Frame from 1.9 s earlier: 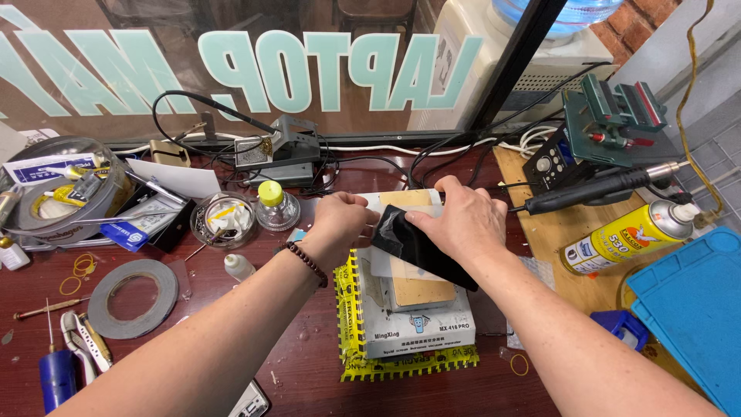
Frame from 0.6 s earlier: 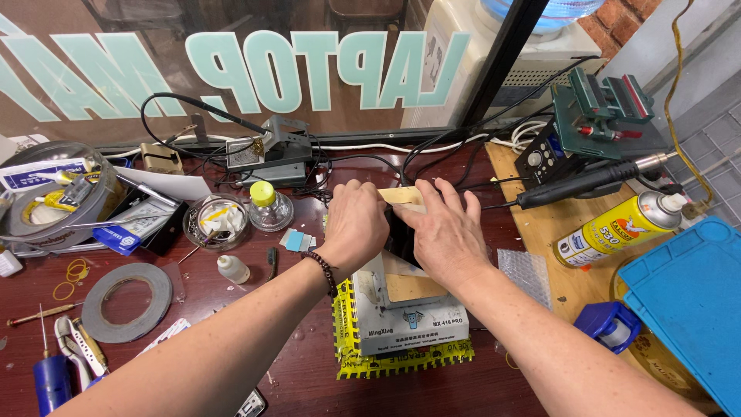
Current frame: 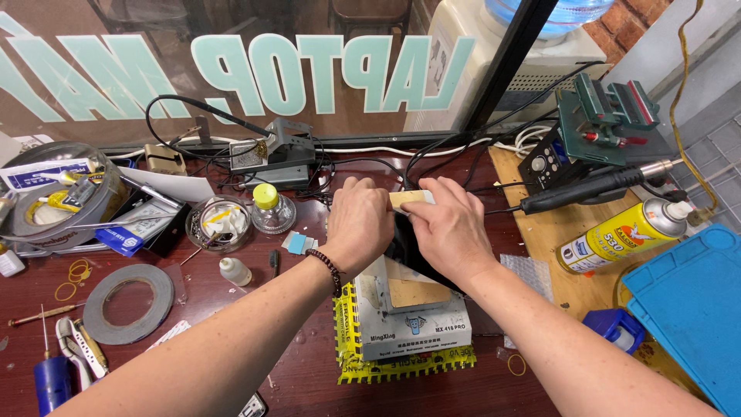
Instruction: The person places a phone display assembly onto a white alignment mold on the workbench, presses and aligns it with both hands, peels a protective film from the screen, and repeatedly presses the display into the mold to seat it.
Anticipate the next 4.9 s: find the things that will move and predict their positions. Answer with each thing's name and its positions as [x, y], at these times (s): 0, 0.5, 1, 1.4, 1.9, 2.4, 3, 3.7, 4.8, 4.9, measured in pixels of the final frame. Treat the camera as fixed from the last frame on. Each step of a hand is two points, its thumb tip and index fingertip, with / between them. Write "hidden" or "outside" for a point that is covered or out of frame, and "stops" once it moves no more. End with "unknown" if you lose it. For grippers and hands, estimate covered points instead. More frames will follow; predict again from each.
black phone display panel: [415, 249] [415, 244] [418, 247] [415, 247] [418, 248] [422, 247] [428, 239] [418, 233] [432, 233] [431, 231]
left hand: [387, 212]/[384, 212] [383, 219]/[376, 207] [372, 204]/[362, 203] [336, 181]/[335, 190] [339, 227]/[350, 225] [347, 214]/[352, 218] [375, 256]/[372, 246] [364, 225]/[367, 225] [374, 226]/[381, 230] [372, 226]/[378, 229]
right hand: [413, 218]/[404, 208] [407, 238]/[400, 215] [405, 242]/[401, 216] [405, 238]/[404, 218] [419, 232]/[418, 221] [474, 232]/[473, 230] [468, 224]/[471, 209] [417, 229]/[421, 222] [474, 216]/[495, 214] [478, 223]/[481, 223]

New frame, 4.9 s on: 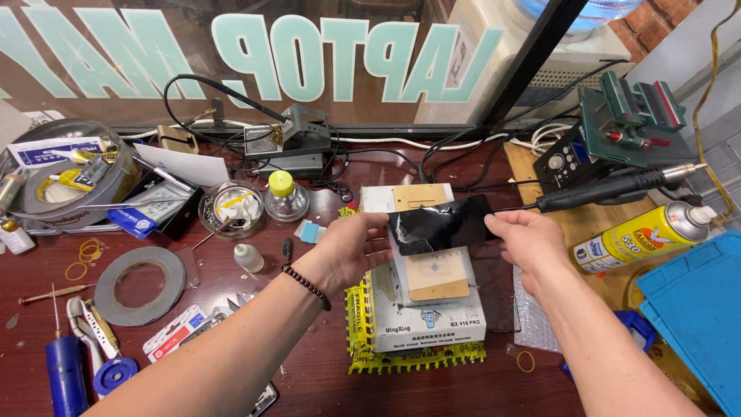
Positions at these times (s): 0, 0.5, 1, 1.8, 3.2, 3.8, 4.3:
black phone display panel: [441, 226] [451, 222] [440, 239] [449, 236] [428, 235] [420, 205] [419, 207]
translucent plastic sheet: [428, 257] [427, 248] [429, 255] [440, 250] [426, 244] [426, 238] [428, 244]
left hand: [383, 218]/[389, 221] [373, 220]/[379, 223] [399, 229]/[402, 227] [406, 248]/[423, 229] [384, 222]/[383, 203] [379, 203]/[374, 182] [409, 223]/[390, 159]
right hand: [489, 220]/[492, 220] [500, 218]/[493, 218] [495, 231]/[487, 251] [489, 219]/[487, 210] [437, 204]/[453, 171] [428, 162]/[427, 147] [435, 193]/[439, 176]

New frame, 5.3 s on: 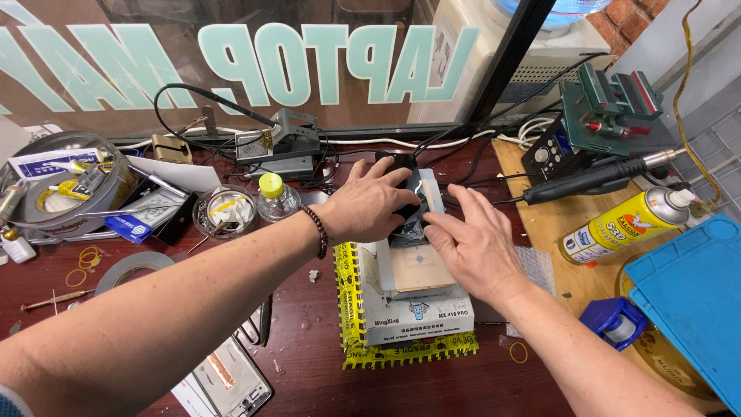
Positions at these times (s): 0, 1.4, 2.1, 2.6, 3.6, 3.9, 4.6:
right hand: [428, 234]/[427, 215] [423, 248]/[430, 217] [420, 236]/[428, 206] [419, 235]/[429, 204] [416, 234]/[427, 201] [413, 252]/[424, 211] [425, 239]/[430, 205]

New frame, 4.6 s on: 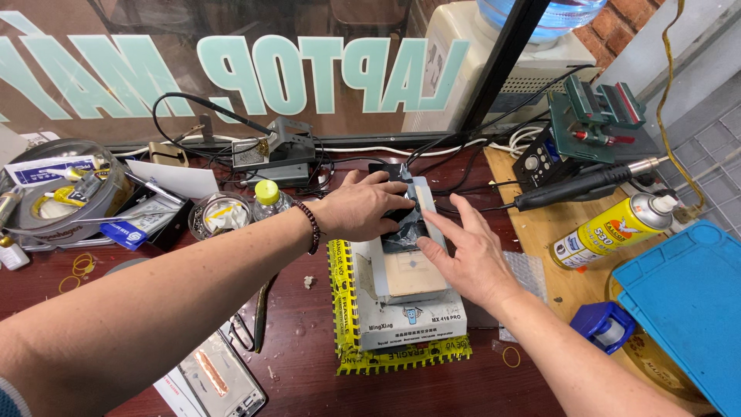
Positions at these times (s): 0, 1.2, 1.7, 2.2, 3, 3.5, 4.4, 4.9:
right hand: [419, 245]/[424, 212] [409, 249]/[420, 213] [411, 249]/[419, 210] [418, 247]/[422, 214] [421, 246]/[415, 240] [416, 240]/[420, 238] [428, 253]/[429, 254] [420, 248]/[421, 244]

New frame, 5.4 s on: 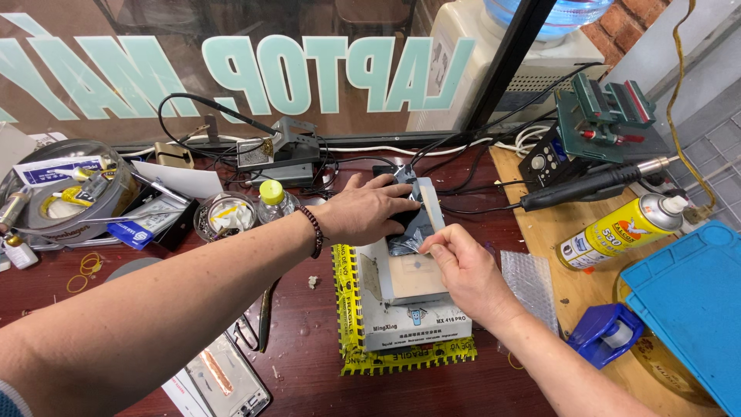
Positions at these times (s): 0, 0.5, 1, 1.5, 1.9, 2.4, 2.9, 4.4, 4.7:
peeled strip of clear film: [413, 244] [414, 243] [415, 246] [417, 249] [419, 251] [429, 269] [431, 273] hidden hidden
right hand: [433, 246]/[428, 249] [435, 251]/[430, 253] [435, 252]/[427, 260] [438, 255]/[430, 263] [440, 256]/[431, 264] [463, 276]/[458, 279] [469, 294]/[466, 299] [412, 255]/[417, 253] [417, 260]/[421, 259]

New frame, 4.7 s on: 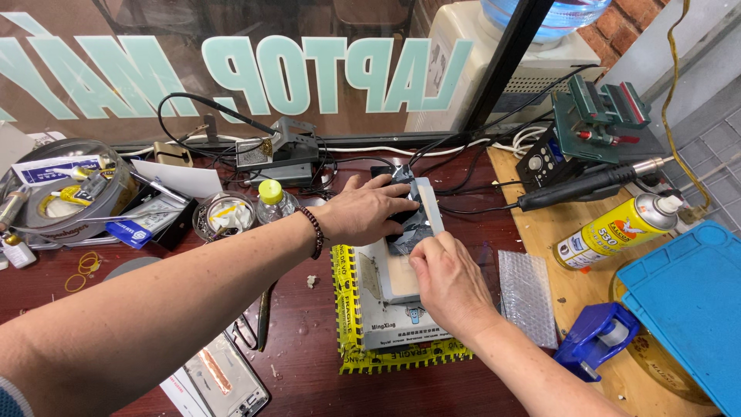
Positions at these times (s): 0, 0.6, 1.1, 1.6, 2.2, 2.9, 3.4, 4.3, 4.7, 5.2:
peeled strip of clear film: hidden hidden hidden [474, 231] [422, 204] [393, 197] [303, 235] [308, 239] hidden hidden
left hand: [397, 235]/[414, 207] [398, 236]/[414, 206] [396, 231]/[406, 209] [418, 222]/[426, 202] [420, 203]/[414, 186] [384, 190]/[393, 187] [302, 240]/[303, 234] [306, 243]/[303, 232] [404, 230]/[410, 205] [420, 232]/[432, 201]
right hand: [415, 259]/[419, 258] [421, 271]/[426, 271] [463, 268]/[465, 270] [490, 233]/[475, 229] [449, 210]/[420, 202] [462, 187]/[439, 187] [473, 212]/[460, 212] [472, 237]/[465, 225] [437, 226]/[430, 214] [428, 223]/[431, 224]

